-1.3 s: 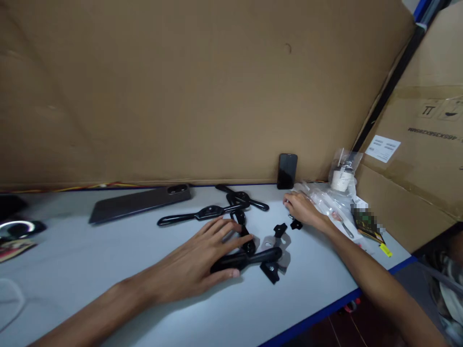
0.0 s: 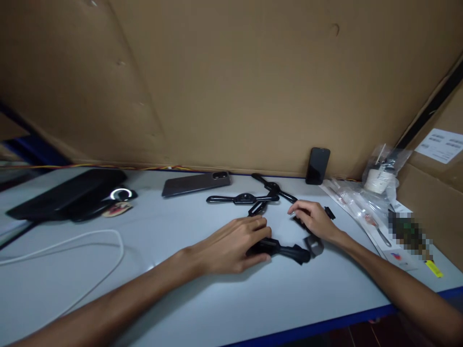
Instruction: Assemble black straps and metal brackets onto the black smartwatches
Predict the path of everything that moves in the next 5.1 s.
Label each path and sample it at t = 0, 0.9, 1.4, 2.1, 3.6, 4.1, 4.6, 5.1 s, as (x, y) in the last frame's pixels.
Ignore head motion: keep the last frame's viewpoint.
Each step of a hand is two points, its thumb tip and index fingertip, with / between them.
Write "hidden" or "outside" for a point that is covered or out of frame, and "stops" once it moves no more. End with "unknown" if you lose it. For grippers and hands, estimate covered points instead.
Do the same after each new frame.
black watch-shaped body with two arms: (266, 246) (267, 237) stops
small black bracket: (299, 253) (299, 253) (299, 253) hidden (280, 250) (279, 248) (291, 247) (304, 229)
left hand: (269, 256)/(266, 246) (269, 241)/(269, 236) (269, 246)/(258, 241) (268, 246)/(262, 239) stops
right hand: (296, 212)/(290, 215) (291, 215)/(288, 213) (296, 219)/(294, 221) (293, 240)/(289, 245) (285, 252)/(285, 254) (287, 249)/(283, 253) (295, 252)/(285, 246) (304, 235)/(300, 234)

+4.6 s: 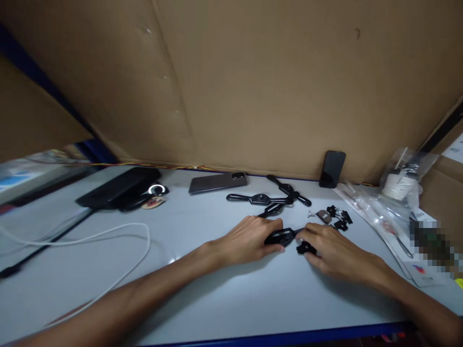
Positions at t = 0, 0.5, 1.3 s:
small black bracket: (306, 249) (317, 232) (318, 217)
right hand: (309, 254)/(299, 247) (318, 238)/(314, 236) (328, 236)/(327, 224)

